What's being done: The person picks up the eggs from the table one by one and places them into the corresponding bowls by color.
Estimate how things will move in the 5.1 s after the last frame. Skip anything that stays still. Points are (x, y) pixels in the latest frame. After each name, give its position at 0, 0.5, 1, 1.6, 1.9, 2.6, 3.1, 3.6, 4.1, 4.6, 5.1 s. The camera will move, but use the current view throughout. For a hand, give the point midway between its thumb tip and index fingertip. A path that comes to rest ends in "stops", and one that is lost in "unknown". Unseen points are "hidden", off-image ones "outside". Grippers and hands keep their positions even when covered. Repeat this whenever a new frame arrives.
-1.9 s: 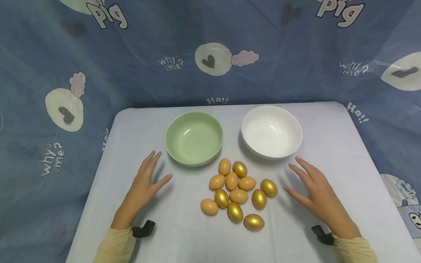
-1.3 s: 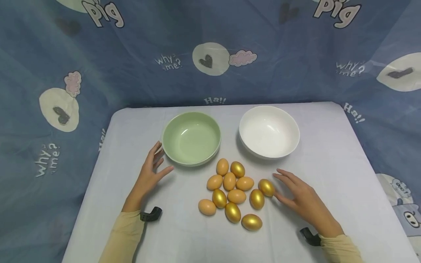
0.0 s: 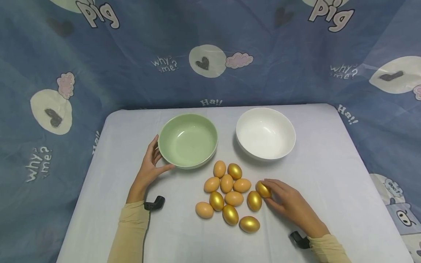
golden egg: (264, 189) (263, 189) (264, 185) (255, 178) (247, 174) (233, 164) (223, 154) (211, 145) (197, 134) (186, 127) (178, 128)
right hand: (257, 190) (257, 190) (257, 187) (248, 180) (242, 176) (228, 166) (219, 157) (207, 147) (193, 136) (182, 129) (174, 128)

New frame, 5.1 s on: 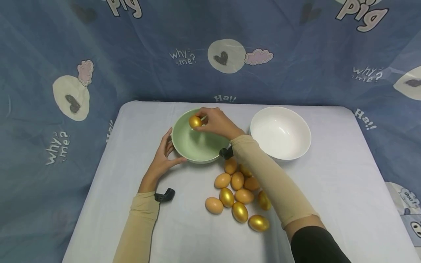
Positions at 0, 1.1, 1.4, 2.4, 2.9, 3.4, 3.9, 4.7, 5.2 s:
golden egg: (195, 122) (189, 129) (188, 131) (190, 134) (195, 135) stops
right hand: (188, 123) (184, 132) (183, 134) (185, 132) (190, 130) (198, 135) (216, 144) (233, 165) (238, 169)

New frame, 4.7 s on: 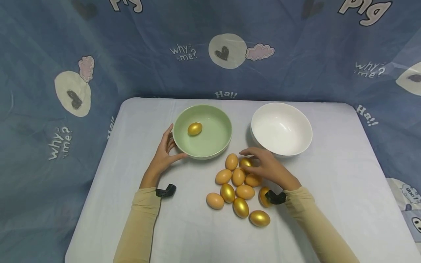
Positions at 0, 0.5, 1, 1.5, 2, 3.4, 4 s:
golden egg: (247, 164) (247, 164) (248, 164) (246, 163) (242, 158) (222, 137) (208, 130)
right hand: (234, 162) (239, 165) (239, 165) (237, 163) (234, 158) (214, 139) (199, 131)

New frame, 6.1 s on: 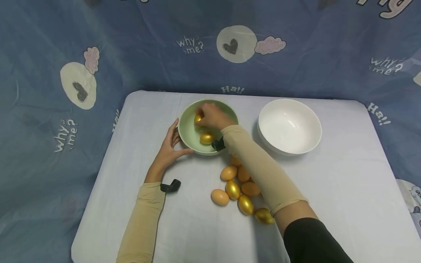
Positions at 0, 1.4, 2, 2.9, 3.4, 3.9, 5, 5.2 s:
golden egg: (198, 119) (200, 132) stops
right hand: (190, 120) (202, 127) (219, 144) (244, 170) (259, 183) (262, 192) (261, 192) (260, 188)

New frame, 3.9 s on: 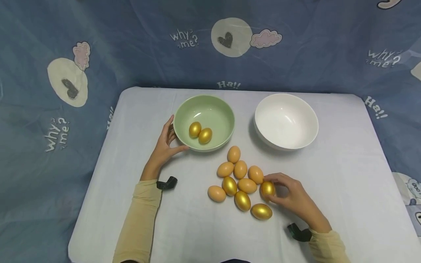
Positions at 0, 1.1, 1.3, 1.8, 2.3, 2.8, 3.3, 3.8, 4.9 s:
golden egg: (268, 190) (268, 188) (268, 184) (263, 175) (252, 163) (240, 148) (229, 132) (218, 121) (201, 113)
right hand: (259, 188) (258, 188) (257, 184) (253, 176) (242, 163) (230, 148) (218, 133) (207, 122) (190, 113)

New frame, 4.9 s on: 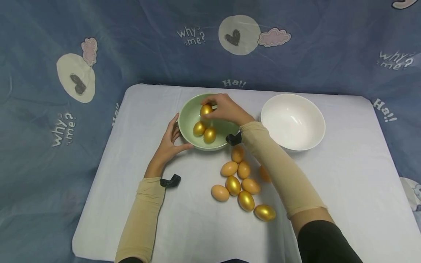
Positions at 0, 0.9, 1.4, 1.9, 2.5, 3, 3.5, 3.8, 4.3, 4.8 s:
right hand: (195, 111) (191, 116) (190, 116) (195, 115) (204, 139) (216, 169) (220, 185) (221, 190) (221, 190) (221, 186)

